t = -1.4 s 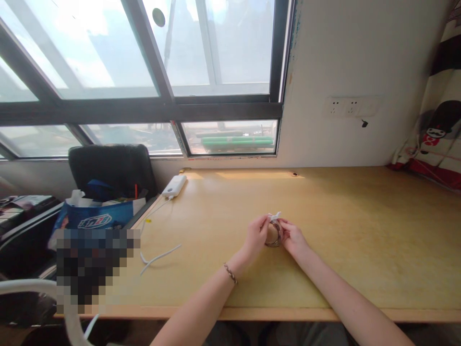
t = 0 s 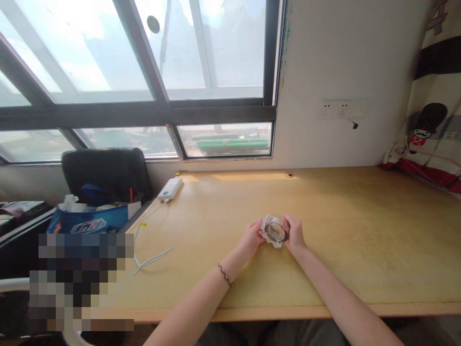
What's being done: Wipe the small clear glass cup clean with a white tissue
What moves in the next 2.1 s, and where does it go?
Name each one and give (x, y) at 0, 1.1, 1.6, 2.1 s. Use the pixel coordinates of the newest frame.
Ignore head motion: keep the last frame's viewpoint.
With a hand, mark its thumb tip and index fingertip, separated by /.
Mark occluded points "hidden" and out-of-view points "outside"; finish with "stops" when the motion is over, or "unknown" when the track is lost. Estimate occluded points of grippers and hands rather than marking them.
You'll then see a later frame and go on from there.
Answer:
small clear glass cup: hidden (278, 210) (321, 194) hidden
white tissue: (269, 236) (267, 229) (263, 224) (263, 224)
left hand: (263, 219)/(271, 223) (266, 225)/(267, 221) (261, 222)/(262, 218) (259, 220)/(261, 217)

